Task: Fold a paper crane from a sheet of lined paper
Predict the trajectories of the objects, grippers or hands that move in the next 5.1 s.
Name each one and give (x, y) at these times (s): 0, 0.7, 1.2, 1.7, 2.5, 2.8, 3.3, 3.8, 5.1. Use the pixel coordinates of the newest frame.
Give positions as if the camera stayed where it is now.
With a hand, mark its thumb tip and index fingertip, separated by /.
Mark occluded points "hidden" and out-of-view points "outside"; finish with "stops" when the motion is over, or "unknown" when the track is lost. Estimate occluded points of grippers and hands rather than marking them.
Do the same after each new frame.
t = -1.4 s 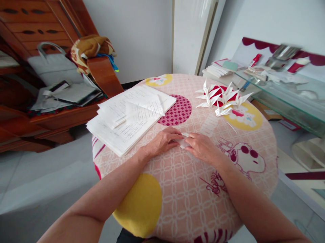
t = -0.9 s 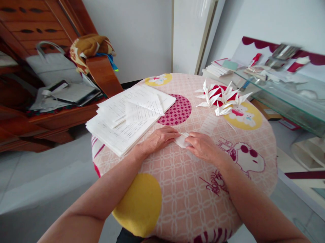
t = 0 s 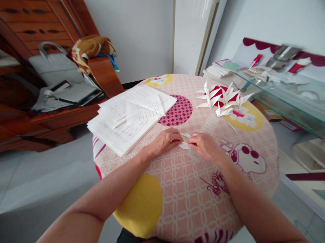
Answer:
left hand: (183, 141)/(183, 144) (179, 139)/(179, 141) (180, 138)/(178, 140) (179, 138)/(177, 140) (181, 145)/(180, 147) (174, 142)/(176, 147) (179, 141)/(176, 145) (180, 138)/(182, 128) (183, 147)/(181, 148)
right hand: (191, 143)/(193, 150) (190, 142)/(192, 148) (189, 141)/(191, 147) (188, 142)/(191, 146) (192, 144)/(192, 147) (197, 145)/(198, 149) (189, 137)/(190, 139) (189, 139)/(189, 138) (189, 145)/(188, 148)

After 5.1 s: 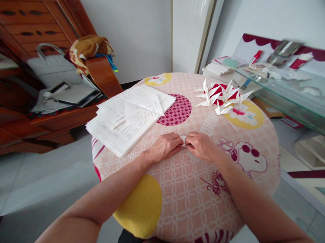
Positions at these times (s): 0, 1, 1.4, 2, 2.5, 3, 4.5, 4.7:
partly folded lined-paper crane: (184, 141) (184, 143) (183, 144) (183, 144) (185, 143) (185, 143) (177, 130) (177, 129)
left hand: (182, 146)/(180, 147) (181, 147)/(180, 150) (178, 145)/(177, 148) (177, 145)/(175, 148) (177, 145)/(182, 146) (181, 148)/(181, 154) (175, 130)/(173, 121) (178, 131)/(178, 126)
right hand: (189, 145)/(187, 148) (189, 147)/(189, 152) (190, 147)/(190, 152) (189, 146)/(190, 150) (188, 146)/(190, 149) (190, 148)/(192, 149) (179, 139)/(181, 137) (178, 139)/(180, 137)

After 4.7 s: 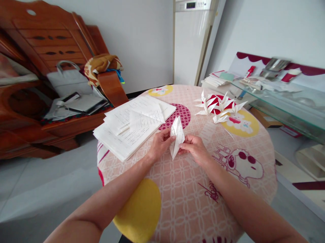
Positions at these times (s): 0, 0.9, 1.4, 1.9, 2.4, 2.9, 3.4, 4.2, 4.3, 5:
partly folded lined-paper crane: (177, 136) (179, 150) (178, 150) (179, 147) (180, 146) (179, 146) (178, 146) (179, 148) (180, 146) (181, 146)
left hand: (178, 137)/(178, 133) (178, 145)/(185, 134) (174, 146)/(178, 146) (178, 154)/(177, 157) (176, 149)/(178, 151) (176, 152)/(177, 155) (175, 151)/(173, 155) (174, 151)/(178, 149) (176, 152)/(180, 152) (176, 150)/(177, 149)
right hand: (178, 145)/(179, 144) (186, 147)/(185, 149) (183, 155)/(181, 154) (183, 152)/(182, 155) (183, 147)/(183, 153) (184, 148)/(183, 152) (184, 146)/(185, 151) (184, 146)/(185, 149) (184, 146)/(185, 149) (189, 146)/(183, 149)

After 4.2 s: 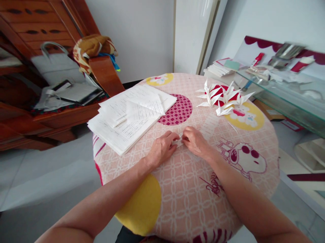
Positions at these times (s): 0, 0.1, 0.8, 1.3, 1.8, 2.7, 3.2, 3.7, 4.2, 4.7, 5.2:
partly folded lined-paper crane: (179, 141) (180, 139) (182, 139) (180, 136) (185, 126) (182, 129) (181, 134) (182, 127) stops
left hand: (174, 145)/(178, 143) (176, 145)/(180, 145) (177, 144)/(178, 142) (178, 141)/(173, 140) (186, 126)/(182, 128) (183, 127)/(176, 135) (182, 124)/(177, 134) (182, 127)/(176, 120) (182, 128)/(177, 125) (181, 128)/(179, 132) (180, 128)/(179, 132)
right hand: (184, 139)/(185, 143) (184, 139)/(186, 142) (189, 139)/(184, 142) (186, 138)/(187, 139) (185, 127)/(186, 131) (183, 128)/(187, 137) (182, 132)/(186, 141) (183, 127)/(185, 135) (183, 127)/(186, 135) (184, 129)/(186, 136) (187, 129)/(186, 138)

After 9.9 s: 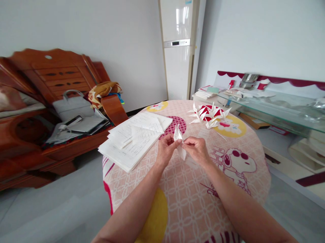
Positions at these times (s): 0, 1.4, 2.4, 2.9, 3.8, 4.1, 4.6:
partly folded lined-paper crane: (180, 142) (181, 144) (179, 146) (180, 146) (182, 147) stops
left hand: (183, 141)/(179, 142) (184, 141)/(180, 147) (181, 140)/(179, 145) (182, 144)/(179, 139) (175, 147)/(180, 150) (176, 147)/(181, 150) (176, 145)/(181, 147)
right hand: (182, 144)/(185, 150) (183, 144)/(187, 152) (180, 146)/(182, 150) (180, 146)/(185, 152) (190, 143)/(182, 142) stops

